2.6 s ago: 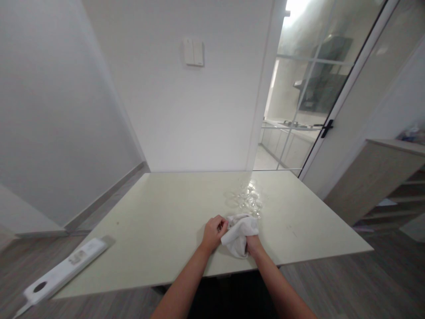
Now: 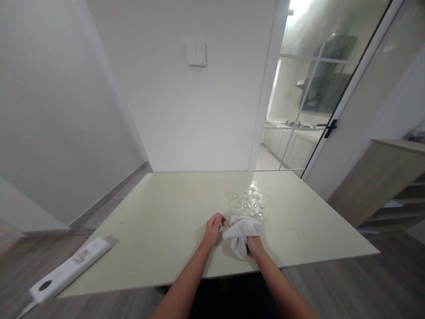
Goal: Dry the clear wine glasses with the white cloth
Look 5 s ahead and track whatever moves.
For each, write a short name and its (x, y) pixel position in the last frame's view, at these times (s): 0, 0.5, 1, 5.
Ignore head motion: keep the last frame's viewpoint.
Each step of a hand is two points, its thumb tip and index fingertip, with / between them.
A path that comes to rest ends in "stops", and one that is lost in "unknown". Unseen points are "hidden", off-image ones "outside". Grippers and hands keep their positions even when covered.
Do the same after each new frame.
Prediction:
left hand: (220, 217)/(225, 222) (223, 222)/(226, 223) (222, 222)/(227, 224) (211, 210)/(216, 216)

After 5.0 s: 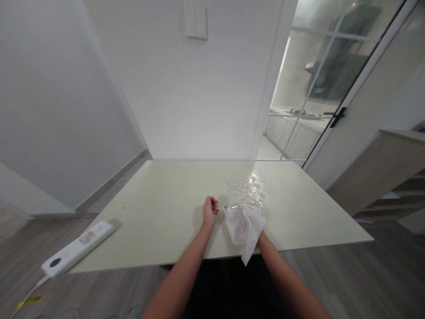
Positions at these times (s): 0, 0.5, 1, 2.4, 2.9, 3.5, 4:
white cloth: hidden (246, 225) (244, 235) (230, 228) stops
clear wine glass: (230, 210) (242, 212) (233, 212) (189, 183) (189, 183) hidden hidden
bunch of clear wine glasses: (252, 184) (252, 184) (252, 184) (252, 184) (249, 182) (197, 178) (198, 179)
left hand: (211, 198)/(217, 204) (240, 221)/(238, 222) (233, 220)/(233, 210) (234, 177)/(234, 170) (246, 174)/(246, 174) (200, 170)/(200, 170) (209, 169)/(210, 159)

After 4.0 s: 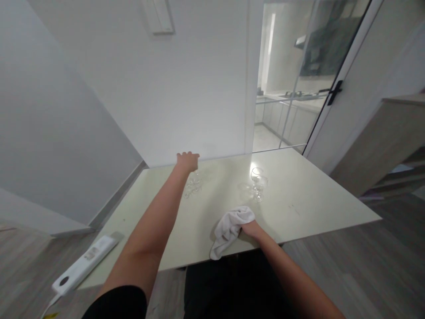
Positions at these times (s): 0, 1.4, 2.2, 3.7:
white cloth: (230, 228) (230, 229) (231, 228) (231, 218)
bunch of clear wine glasses: (258, 183) (209, 207) (183, 198) (171, 198)
left hand: (202, 170)/(202, 159) (203, 196)/(205, 195) (174, 192)/(174, 192) (226, 209)/(228, 208)
right hand: (232, 214)/(229, 216) (232, 217)/(229, 218) (233, 216)/(230, 217) (239, 208)/(234, 205)

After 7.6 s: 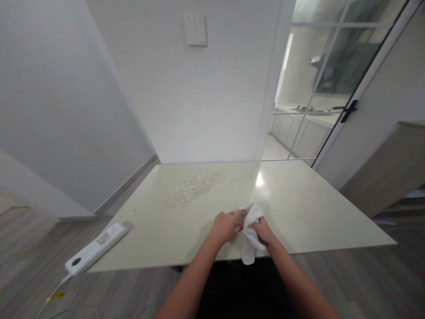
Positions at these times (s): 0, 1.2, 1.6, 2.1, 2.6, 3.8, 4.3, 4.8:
clear wine glass: (243, 217) (238, 222) (238, 220) (237, 221) (236, 218) (236, 218) (238, 225) (236, 218)
left hand: (241, 227)/(242, 215) (228, 220)/(231, 222) (227, 214)/(231, 218) (228, 222)/(230, 225) (226, 214)/(230, 214) (224, 213)/(229, 215) (229, 222)/(231, 225) (223, 211)/(225, 219)
right hand: (247, 220)/(249, 213) (247, 218)/(248, 214) (243, 226)/(244, 217) (244, 222)/(245, 215) (246, 221)/(246, 213) (242, 231)/(242, 218) (251, 216)/(250, 212) (252, 215)/(246, 213)

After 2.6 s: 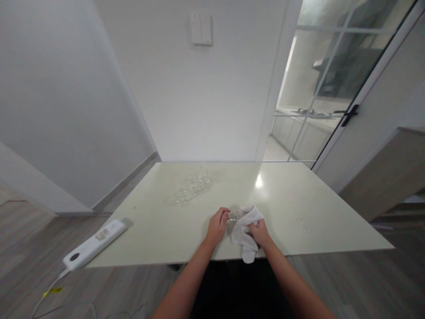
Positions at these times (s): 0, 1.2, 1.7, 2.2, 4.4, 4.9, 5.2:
white cloth: (246, 230) (246, 233) (247, 235) (245, 232) (248, 244) (250, 242) (248, 238)
clear wine glass: (236, 218) (236, 218) (237, 225) (236, 218) (239, 227) (241, 225) (242, 216)
left hand: (226, 214)/(230, 214) (224, 212)/(228, 215) (229, 222)/(231, 225) (223, 211)/(225, 218) stops
right hand: (246, 221)/(246, 213) (241, 231)/(241, 218) (251, 217)/(249, 213) (252, 216)/(245, 214) (240, 228)/(237, 222) (244, 229)/(242, 222) unknown

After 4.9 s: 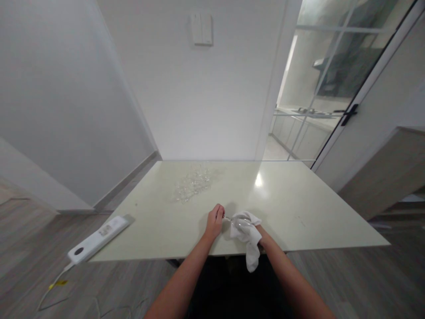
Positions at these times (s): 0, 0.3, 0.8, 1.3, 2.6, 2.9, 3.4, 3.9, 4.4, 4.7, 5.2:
white cloth: (249, 238) (247, 234) (244, 228) hidden (244, 240) (244, 240) (243, 238) (245, 229) (241, 233) stops
clear wine glass: (240, 222) (241, 213) (246, 213) (260, 206) (238, 213) (238, 214) (238, 213) (236, 216) (234, 189) (246, 180) (260, 178)
left hand: (223, 208)/(225, 216) (220, 207)/(222, 214) (230, 215)/(231, 217) (243, 216)/(242, 215) (243, 221)/(237, 204) (244, 222)/(238, 205) (245, 220)/(238, 203) (244, 221)/(234, 202) (241, 195)/(233, 180) (253, 177)/(246, 165) (265, 171)/(263, 166)

